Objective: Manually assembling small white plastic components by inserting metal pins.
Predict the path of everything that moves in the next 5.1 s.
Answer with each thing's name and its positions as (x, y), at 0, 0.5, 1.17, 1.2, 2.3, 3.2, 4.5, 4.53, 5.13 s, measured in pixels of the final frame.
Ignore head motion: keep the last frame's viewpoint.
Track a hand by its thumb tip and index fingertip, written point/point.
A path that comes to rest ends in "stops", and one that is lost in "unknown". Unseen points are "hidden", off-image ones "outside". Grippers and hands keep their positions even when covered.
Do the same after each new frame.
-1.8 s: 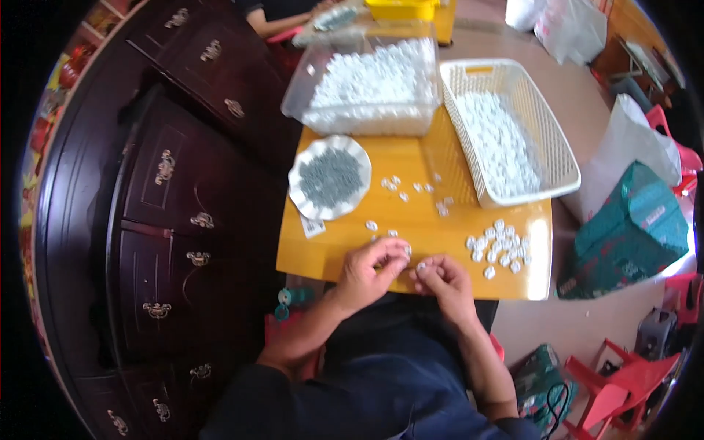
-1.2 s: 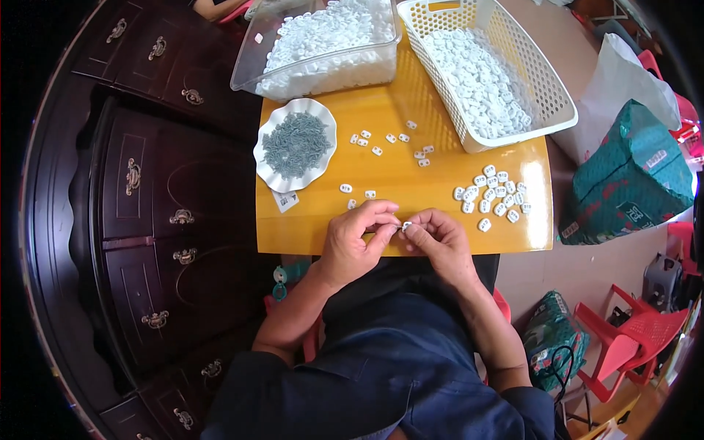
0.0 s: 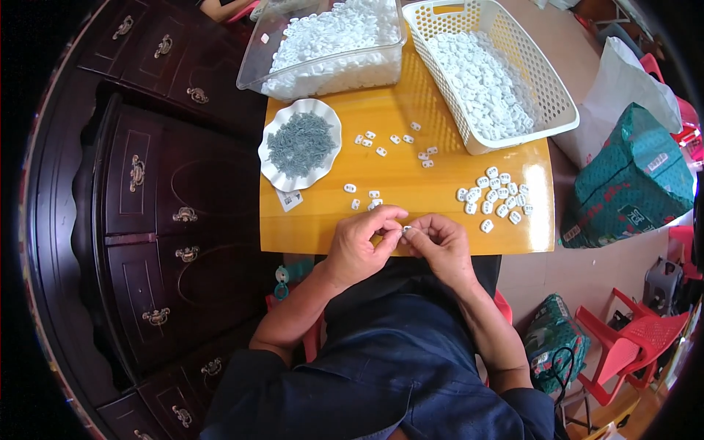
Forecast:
small white plastic piece with pins: (407, 229) (410, 225) (421, 219) (421, 219) (421, 217) (419, 220) stops
small white two-hole plastic cap: (350, 188) (350, 188) (349, 190) (349, 190) (392, 206) (409, 216) stops
left hand: (397, 229)/(401, 213) (388, 224)/(393, 205) (347, 197)/(348, 182) (348, 196)/(347, 183) (395, 213)/(396, 198) (406, 225)/(413, 208) (410, 226)/(419, 211) (410, 226)/(419, 211) (412, 226)/(424, 211)
right hand: (408, 231)/(407, 232) (412, 226)/(410, 228) (428, 214)/(424, 219) (428, 215)/(424, 220) (428, 214)/(422, 220) (427, 216)/(421, 224) stops

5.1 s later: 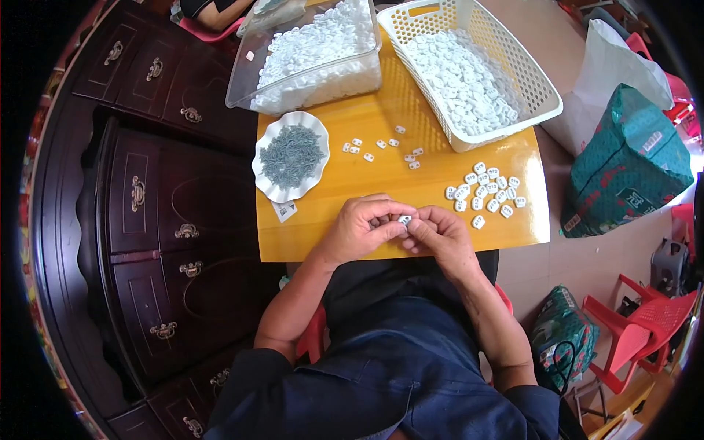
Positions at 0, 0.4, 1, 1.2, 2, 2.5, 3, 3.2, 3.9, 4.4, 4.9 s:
small white plastic piece with pins: (406, 221) (414, 216) (414, 219) (415, 219) (421, 211) (511, 245) (470, 259) hidden hidden hidden hidden
small white two-hole plastic cap: (404, 219) (413, 215) (413, 219) (414, 219) (420, 211) (511, 245) (470, 259) hidden hidden hidden hidden
assembled white plastic component: (477, 222) (477, 222) (477, 222) (477, 222) (477, 222) (477, 222) (477, 222) (477, 222) (469, 263) hidden hidden
assembled white plastic component: (460, 206) (460, 206) (460, 206) (460, 206) (460, 206) (461, 206) (461, 218) (465, 242) hidden hidden hidden
assembled white plastic component: (476, 203) (476, 203) (476, 203) (476, 203) (476, 203) (476, 203) (476, 203) (476, 203) (476, 203) (476, 203) (482, 263)
left hand: (403, 228)/(414, 213) (419, 227)/(418, 197) (416, 228)/(419, 204) (417, 225)/(421, 203) (425, 219)/(428, 200) (451, 242)/(462, 203) (451, 265)/(467, 224) (448, 281)/(471, 248) (463, 260)/(483, 233) (467, 262)/(485, 237) (465, 269)/(484, 243)
right hand: (413, 220)/(407, 224) (421, 212)/(414, 215) (424, 211)/(414, 220) (425, 210)/(415, 219) (432, 206)/(425, 211) (521, 234)/(518, 230) (493, 248)/(473, 240) (479, 244)/(460, 234) (478, 245)/(466, 234) stops

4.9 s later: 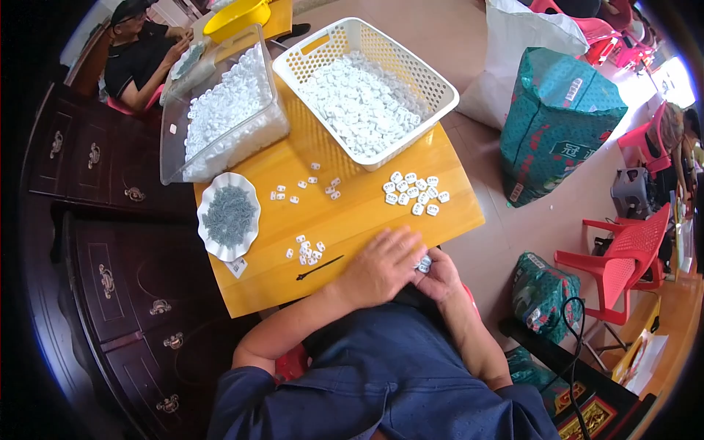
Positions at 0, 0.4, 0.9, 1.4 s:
assembled white plastic component: (424, 263) (419, 262) (446, 263) (481, 263)
left hand: (411, 273)/(421, 244) (404, 250)/(404, 210) (416, 301)/(431, 275) (390, 277)/(396, 260)
right hand: (425, 243)/(409, 238) (425, 242)/(409, 237) (423, 242)/(405, 240) (496, 233)/(487, 247)

